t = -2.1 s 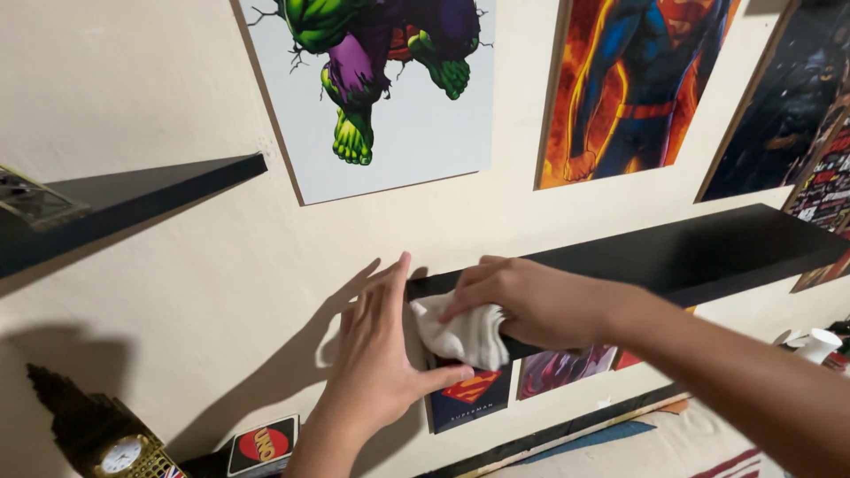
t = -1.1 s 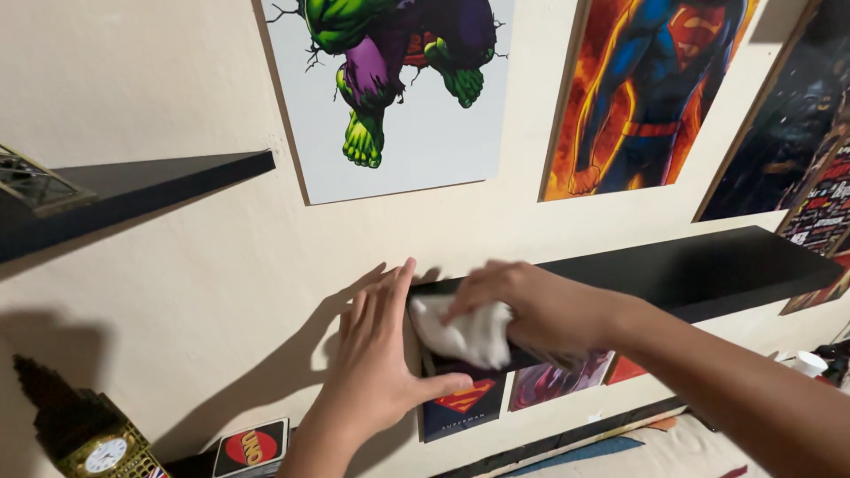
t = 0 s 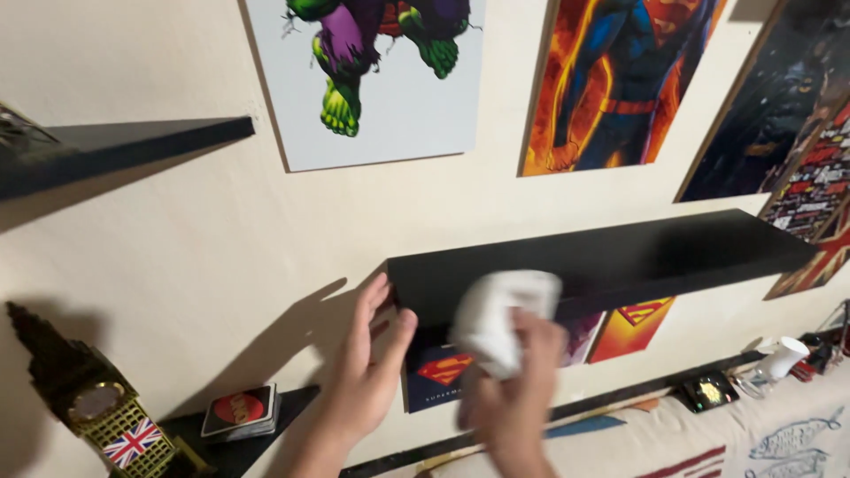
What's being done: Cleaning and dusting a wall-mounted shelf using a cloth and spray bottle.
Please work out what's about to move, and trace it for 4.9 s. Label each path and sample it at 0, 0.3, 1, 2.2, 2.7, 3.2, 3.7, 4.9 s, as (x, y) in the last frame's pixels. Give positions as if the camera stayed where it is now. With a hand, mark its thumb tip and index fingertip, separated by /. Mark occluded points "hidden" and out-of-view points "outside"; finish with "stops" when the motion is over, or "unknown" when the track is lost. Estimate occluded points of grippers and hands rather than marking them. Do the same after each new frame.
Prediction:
white cleaning cloth: (502, 319) (558, 313) (430, 344) (625, 321) (715, 304) (726, 292) (768, 293) outside
left hand: (407, 316)/(384, 278) (380, 304)/(377, 278) (356, 295)/(372, 278) (571, 335)/(575, 254) (627, 333)/(632, 258) (656, 329)/(661, 262) (694, 330)/(701, 266) (746, 312)/(755, 251)
right hand: (489, 364)/(513, 315) (548, 339)/(571, 304) (444, 391)/(444, 331) (635, 359)/(661, 315) (690, 341)/(710, 297) (724, 326)/(752, 292) (739, 316)/(748, 296) (838, 299)/outside

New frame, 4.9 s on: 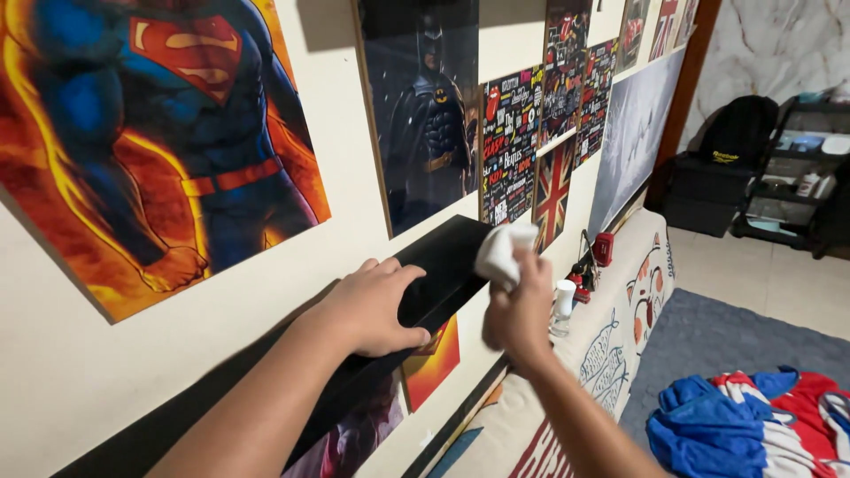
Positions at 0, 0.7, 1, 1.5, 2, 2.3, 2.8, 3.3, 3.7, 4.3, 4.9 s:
white cleaning cloth: (503, 255) (447, 209) (424, 246) (445, 237) (424, 257) (395, 272) (367, 286) (370, 301) (358, 313) (280, 391) outside
left hand: (423, 342)/(419, 271) (430, 333)/(398, 243) (375, 305)/(355, 272) (314, 299)/(339, 270) (317, 298)/(334, 275) (360, 328)/(352, 251) (312, 304)/(331, 281) (317, 335)/(350, 301) (324, 359)/(326, 333) (210, 469)/(215, 438) outside
right hand: (499, 280)/(513, 248) (466, 242)/(457, 214) (443, 260)/(420, 236) (463, 255)/(436, 232) (446, 273)/(410, 250) (414, 287)/(398, 262) (404, 311)/(398, 287) (405, 312)/(373, 282) (355, 349)/(323, 304) (265, 443)/(235, 384) outside

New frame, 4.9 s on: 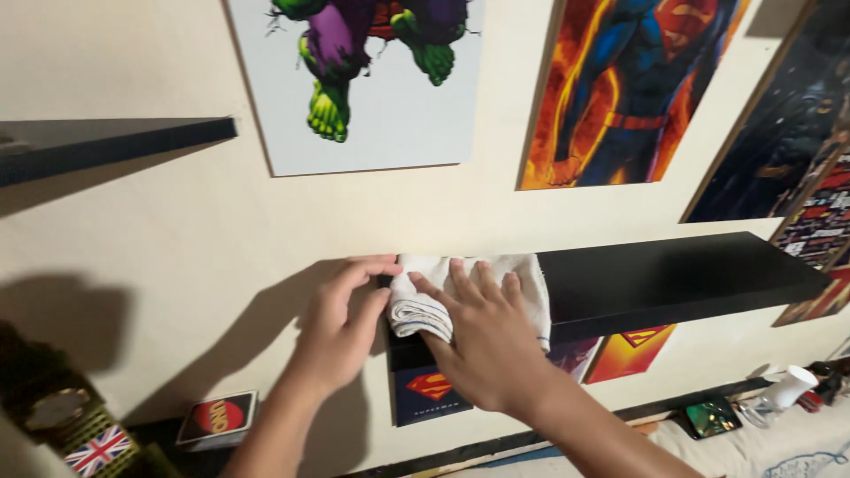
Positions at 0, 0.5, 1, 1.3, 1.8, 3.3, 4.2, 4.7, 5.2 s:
white cleaning cloth: (465, 295) (422, 349) (349, 386) (267, 241) (246, 357) (364, 314) (369, 323) (365, 332) (366, 332)
left hand: (384, 294)/(397, 275) (344, 324)/(362, 307) (217, 347)/(279, 310) (226, 311)/(245, 278) (231, 342)/(261, 341) (358, 316)/(372, 314) stops
right hand: (428, 335)/(412, 266) (416, 404)/(388, 321) (330, 411)/(352, 328) (323, 217)/(309, 226) (390, 276)/(385, 254) (443, 322)/(434, 293) (428, 378)/(436, 302) stops

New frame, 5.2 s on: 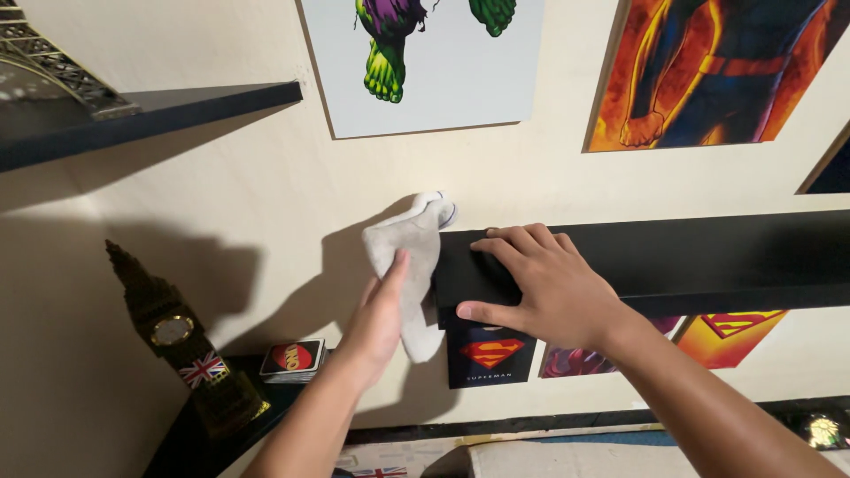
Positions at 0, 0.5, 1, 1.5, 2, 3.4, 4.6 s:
white cleaning cloth: (412, 266) (409, 263) (405, 266) (400, 266) (397, 280) (293, 214) (610, 213)
left hand: (400, 252)/(418, 252) (397, 244)/(425, 243) (394, 254)/(423, 247) (390, 248)/(420, 243) (383, 263)/(418, 257) (239, 168)/(297, 156) (486, 304)/(439, 228)
right hand: (463, 317)/(479, 244) (460, 316)/(475, 246) (458, 314)/(474, 241) (452, 312)/(469, 240) (452, 312)/(471, 239) (450, 295)/(464, 224) (608, 240)/(631, 221)

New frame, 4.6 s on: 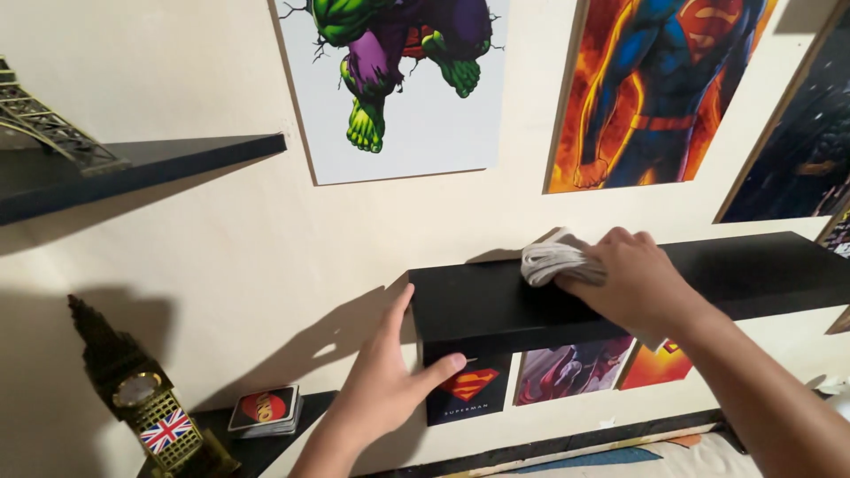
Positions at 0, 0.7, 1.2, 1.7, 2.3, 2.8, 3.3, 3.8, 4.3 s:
white cleaning cloth: (560, 262) (354, 272) (571, 292) (390, 384) (559, 261) (566, 199) (348, 251) (738, 170) (640, 237)
left hand: (459, 358)/(407, 285) (236, 287)/(284, 249) (388, 301)/(398, 285) (282, 300)/(318, 281) (427, 343)/(402, 319) (373, 309)/(379, 285) (232, 312)/(283, 265) (470, 249)/(464, 228) (513, 301)/(503, 243)
right hand: (563, 287)/(579, 267) (347, 274)/(366, 294) (572, 330)/(604, 278) (422, 395)/(413, 360) (558, 277)/(581, 283) (583, 185)/(567, 194) (361, 260)/(354, 277) (725, 176)/(749, 163) (588, 239)/(621, 242)

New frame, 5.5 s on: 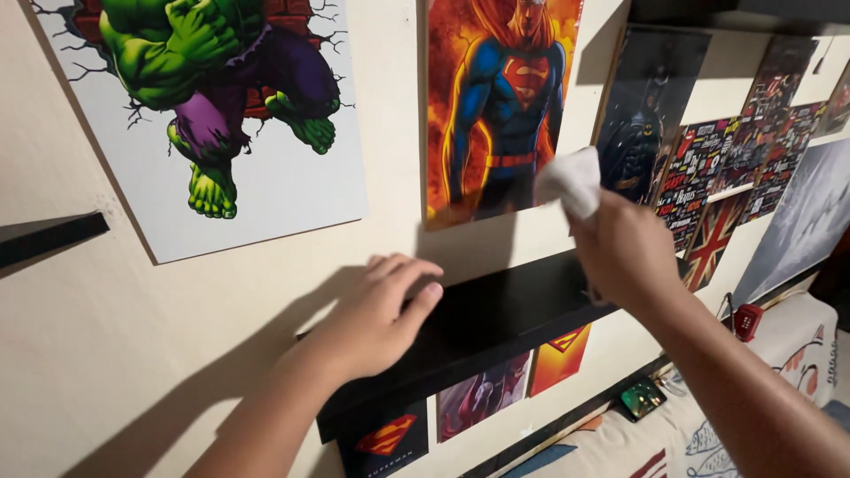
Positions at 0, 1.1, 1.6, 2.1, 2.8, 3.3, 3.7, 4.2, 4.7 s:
white cleaning cloth: (574, 189) (509, 312) (517, 308) (530, 288) (583, 271) (731, 216) (647, 245) (591, 268) (585, 274)
left hand: (437, 292)/(436, 277) (494, 374)/(506, 321) (512, 315)/(484, 317) (492, 293)/(482, 281) (551, 252)/(529, 248) (546, 263)/(525, 256) stops
right hand: (568, 212)/(574, 207) (556, 342)/(501, 300) (510, 358)/(475, 315) (528, 321)/(499, 287) (599, 309)/(567, 257) (740, 235)/(751, 201) (641, 257)/(634, 232) (585, 300)/(550, 252) (605, 303)/(550, 258)

